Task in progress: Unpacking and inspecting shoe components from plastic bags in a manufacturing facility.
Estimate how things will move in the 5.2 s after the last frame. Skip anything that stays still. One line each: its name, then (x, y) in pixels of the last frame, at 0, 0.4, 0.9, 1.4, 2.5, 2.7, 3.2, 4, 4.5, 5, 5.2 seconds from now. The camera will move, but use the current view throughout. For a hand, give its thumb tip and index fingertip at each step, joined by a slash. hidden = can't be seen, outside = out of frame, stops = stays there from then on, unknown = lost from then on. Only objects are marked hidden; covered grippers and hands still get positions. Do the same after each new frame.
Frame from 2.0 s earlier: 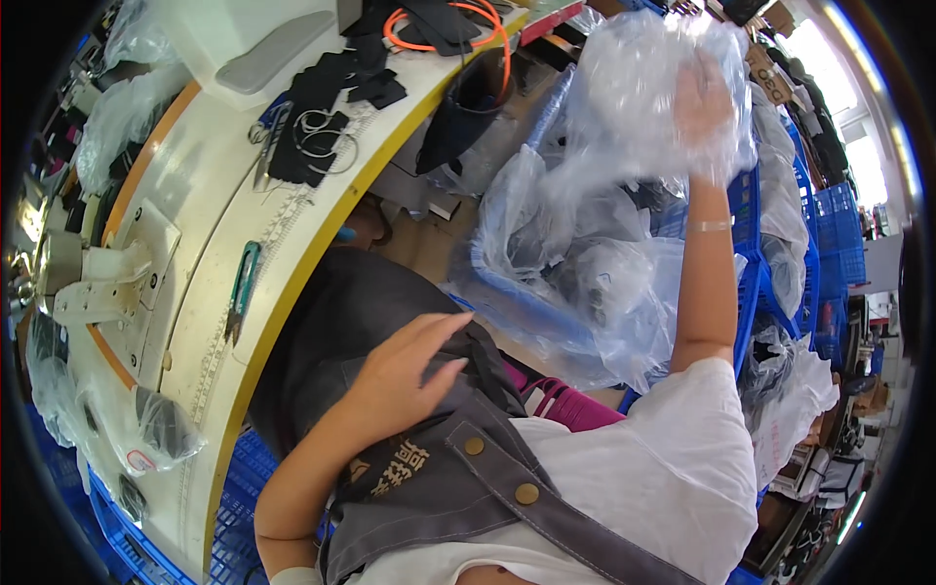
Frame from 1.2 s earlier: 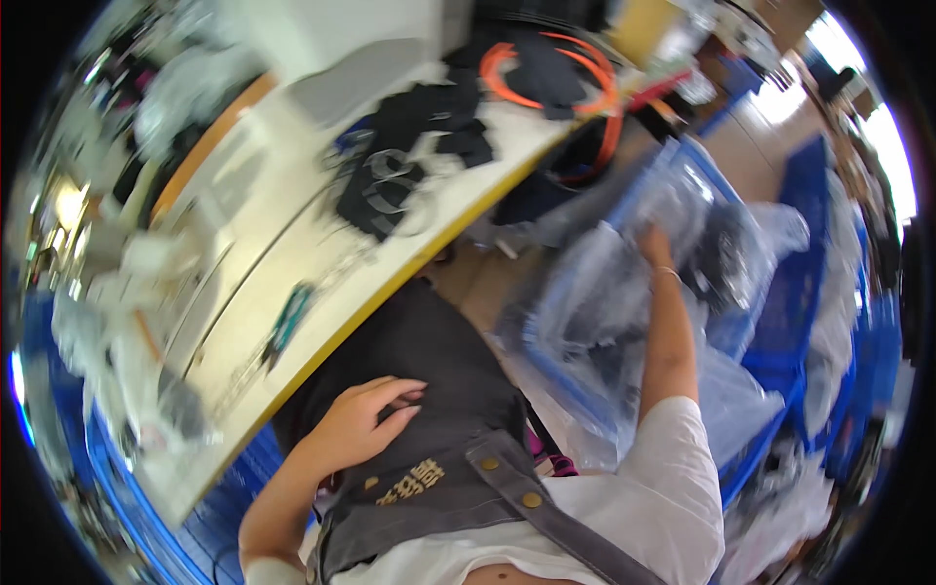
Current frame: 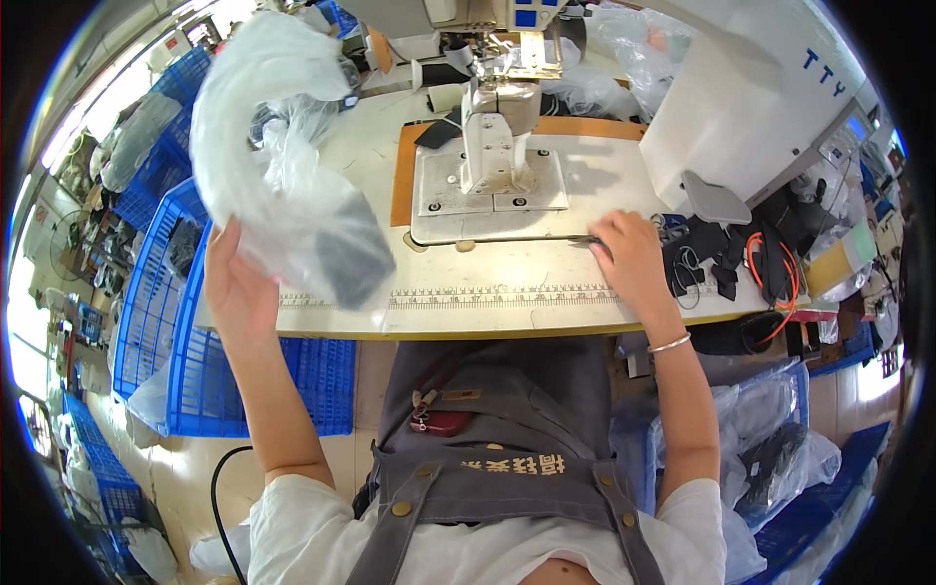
white bag with black bundle: (285, 197) (486, 336) (498, 311) (488, 300) (557, 358) (560, 370) (610, 410) (596, 392) (563, 412) (602, 404) (587, 420)
teal thread snips: (588, 240) (608, 241) stops
left hand: (228, 229)/(252, 197) (455, 355)/(448, 325) (435, 317)/(427, 302) (426, 278)/(435, 261) (461, 338)/(503, 309) (482, 361)/(513, 298) (528, 411)/(574, 371) (541, 333)/(575, 329) (537, 379)/(585, 392) (555, 414)/(574, 369) (576, 367)/(574, 372)
right hand: (589, 252)/(588, 231) (516, 333)/(502, 299) (525, 347)/(538, 341) (566, 354)/(563, 341) (661, 342)/(638, 320) (641, 395)/(612, 379) (715, 381)/(714, 384) (647, 414)/(647, 407) (592, 395)/(602, 370) (644, 387)/(615, 369) (657, 389)/(623, 371)

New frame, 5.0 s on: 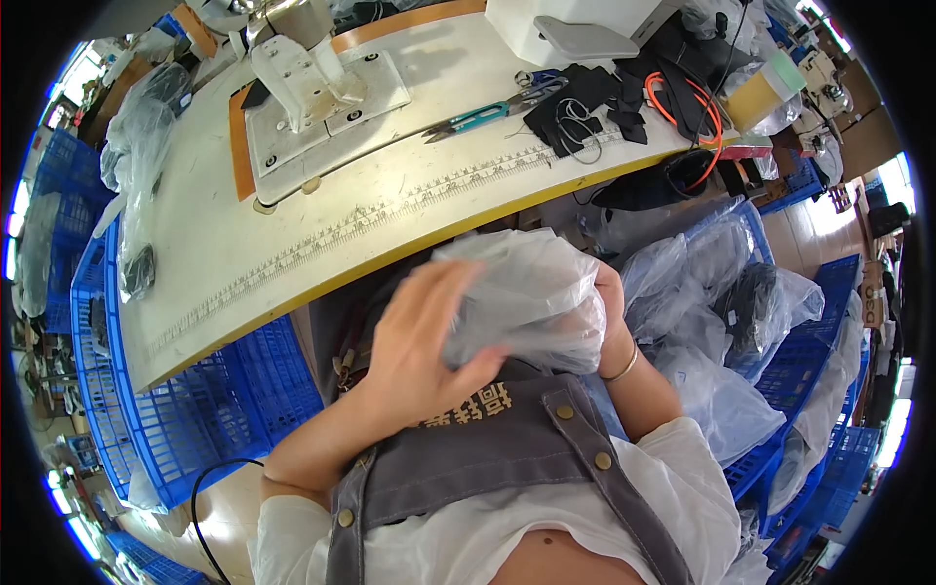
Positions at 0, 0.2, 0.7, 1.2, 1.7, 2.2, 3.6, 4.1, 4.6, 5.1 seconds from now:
white bag with black bundle: (526, 300) (515, 323) (452, 316) (410, 331) (471, 287) (463, 279) (390, 135) (434, 59) (467, 43) (457, 51)
large clear labelled bag of dark parts: hidden hidden hidden hidden hidden hidden hidden hidden (724, 413) (719, 390)
left hand: (471, 330)/(468, 273) (476, 269)/(478, 276) (354, 279)/(401, 256) (336, 344)/(390, 280) (361, 277)/(337, 230) (380, 221)/(371, 199) (390, 187)/(354, 79) (410, 76)/(400, 37) (517, 93)/(516, 73) (598, 312)/(612, 289)
right hand: (571, 266)/(529, 257) (584, 265)/(534, 256) (531, 340)/(537, 293) (454, 325)/(449, 263) (562, 283)/(509, 244) (514, 255)/(466, 175) (407, 173)/(374, 50) (652, 215)/(636, 157) (720, 416)/(709, 425) (702, 399)/(729, 381)

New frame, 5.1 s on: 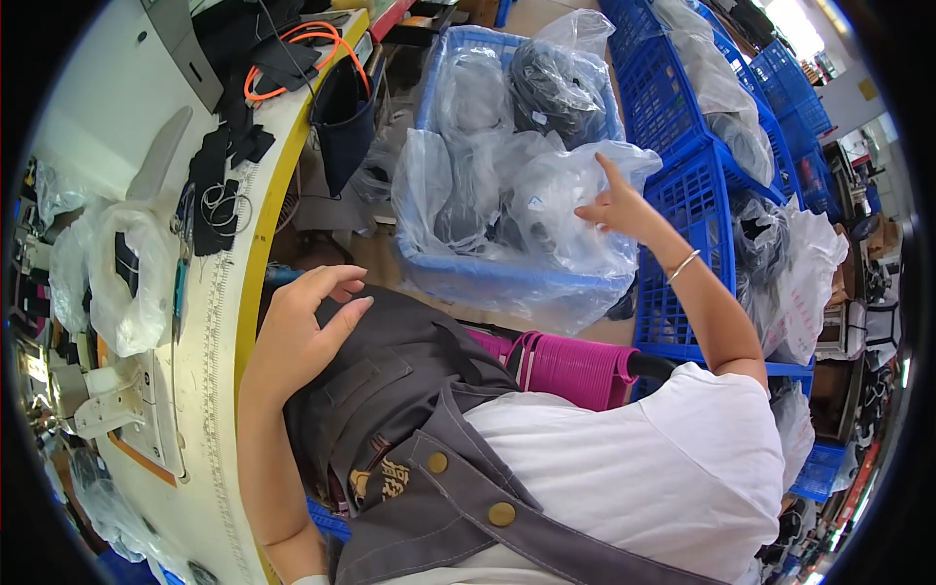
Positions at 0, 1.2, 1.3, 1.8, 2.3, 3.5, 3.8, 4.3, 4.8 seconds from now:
large clear labelled bag of dark parts: (563, 205) (564, 148) (587, 139) (408, 180) (518, 194) (498, 194) stops
clear crinkled plastic bag: hidden hidden hidden hidden hidden (575, 102) (582, 74) (238, 312) (271, 399)
left hand: (366, 306)/(360, 274) (433, 308)/(385, 216) (455, 301)/(399, 202) (428, 285)/(419, 251) (387, 285)/(389, 269) (371, 301)/(375, 286) (378, 304)/(386, 277) (190, 413)/(158, 376) (196, 404)/(211, 397)
right hand: (581, 209)/(590, 166) (748, 30)/outside (782, 20)/outside (671, 44)/(652, 24) (593, 198)/(587, 193) (613, 140)/(631, 142) (651, 61)/(637, 48) (307, 241)/(288, 238) (304, 298)/(306, 323)

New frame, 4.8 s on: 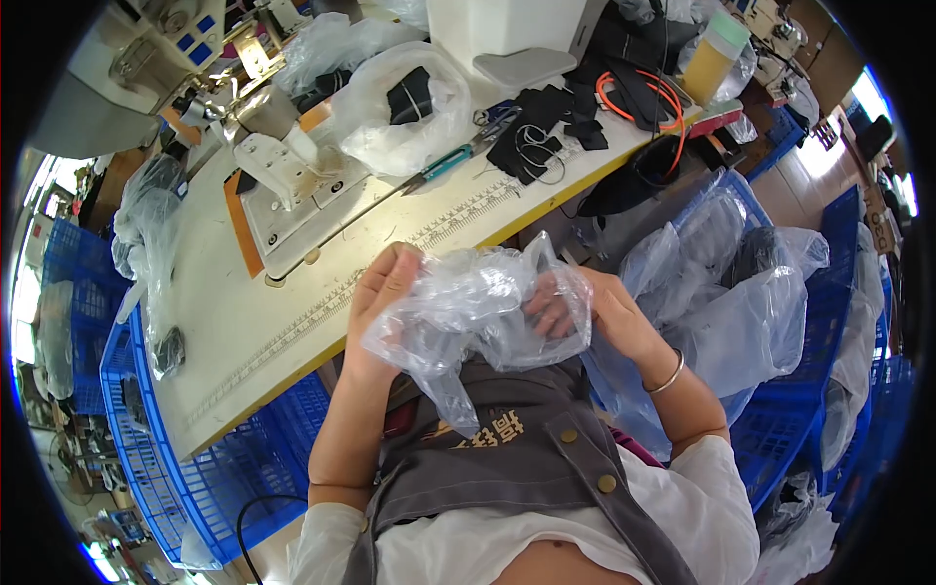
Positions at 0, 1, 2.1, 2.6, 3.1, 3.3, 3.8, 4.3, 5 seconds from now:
clear crinkled plastic bag: (475, 314) (480, 334) (521, 339) (510, 327) (505, 319) (515, 317) (496, 293) (448, 288) (265, 281)
bunch of black shoe pieces: hidden hidden hidden hidden hidden (480, 361) (474, 308) (456, 294) (236, 276)
left hand: (402, 254)/(419, 263) (394, 293)/(417, 272) (466, 335)/(469, 307) (421, 281)/(444, 274) (458, 300)/(458, 271) (492, 347)/(493, 279) (453, 298)/(451, 269) (424, 290)/(426, 259) (200, 273)/(226, 270)
right hand: (591, 281)/(536, 289) (560, 318)/(550, 295) (596, 282)/(569, 267) (582, 286)/(560, 282) (532, 318)/(518, 280) (541, 295)/(524, 283) (569, 257)/(602, 197) (474, 345)/(468, 273) (253, 276)/(257, 257)

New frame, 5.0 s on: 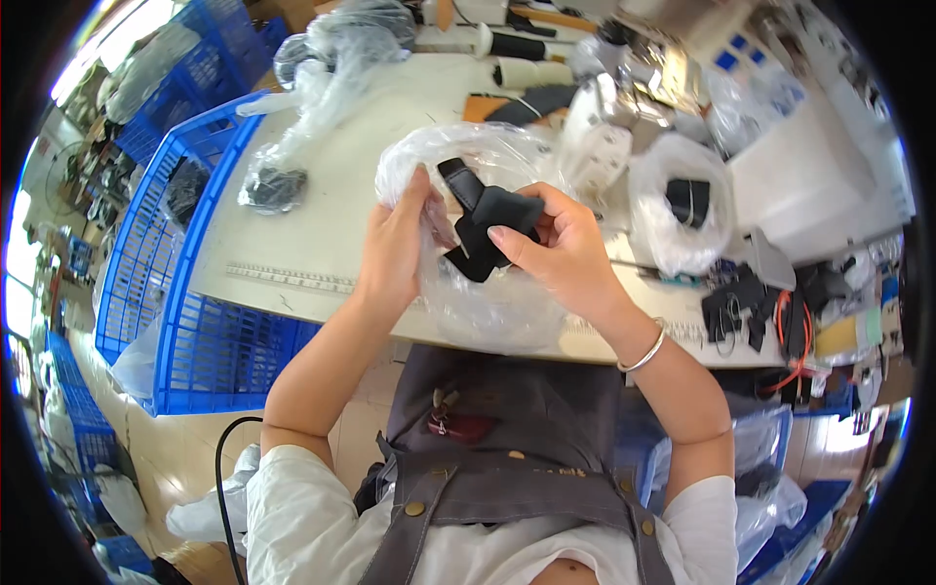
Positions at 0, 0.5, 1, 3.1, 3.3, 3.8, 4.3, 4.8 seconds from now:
clear crinkled plastic bag: (475, 234) (409, 138) (401, 142) (423, 150) stops
bunch of black shoe pieces: (487, 222) (423, 178) (445, 141) (424, 152) stops
knotted white plastic bag: (297, 70) (297, 70) (297, 70) (373, 124) (546, 283) (581, 370) (579, 365) (595, 385)
left hand: (418, 166)/(442, 186) (374, 118)/(366, 96) (400, 161)/(398, 126) (337, 130)/(330, 107) (529, 296)/(526, 266) (562, 312)/(577, 299) (613, 350)/(603, 336) (584, 406)/(591, 346)
right hand: (495, 234)/(502, 214) (429, 172)/(442, 167) (449, 140)/(458, 138) (575, 323)/(562, 280) (572, 341)/(580, 286) (660, 421)/(644, 389) (607, 396)/(623, 355) (652, 391)/(643, 382)

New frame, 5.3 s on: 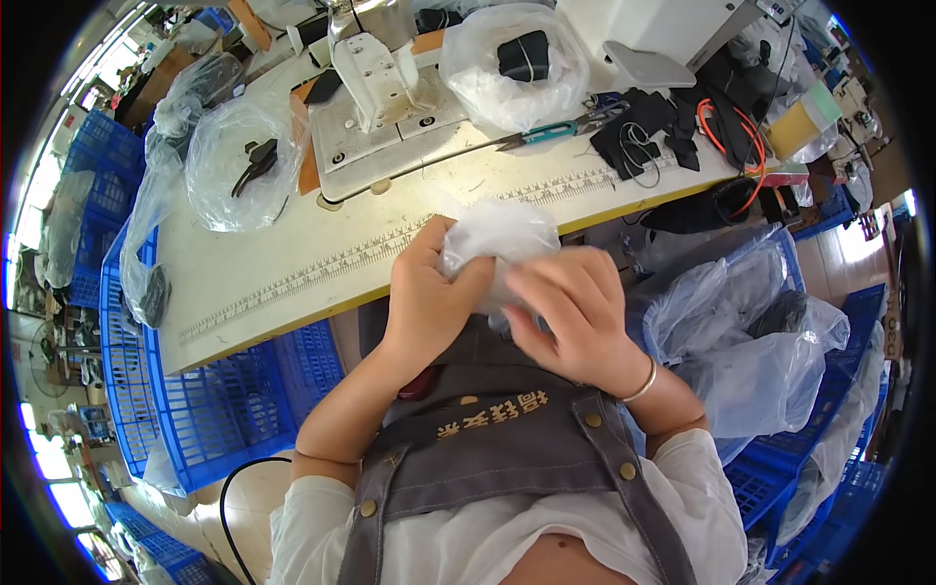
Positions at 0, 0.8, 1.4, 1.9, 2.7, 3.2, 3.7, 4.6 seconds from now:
knotted white plastic bag: (497, 252) (495, 260) (447, 237) (456, 210) (594, 251) (544, 286) (550, 300) (539, 300)
left hand: (478, 256)/(470, 242) (443, 239)/(461, 230) (391, 217)/(406, 193) (344, 209)/(383, 171) (569, 292)/(554, 285) (503, 263)/(518, 257) (484, 336)/(490, 309) (489, 315)/(496, 287)
right hand: (524, 302)/(521, 272) (580, 281)/(585, 303) (544, 283)/(532, 249) (615, 285)/(614, 298) (611, 292)/(595, 278) (592, 307)/(575, 302) (643, 300)/(616, 265) (598, 288)/(583, 273)

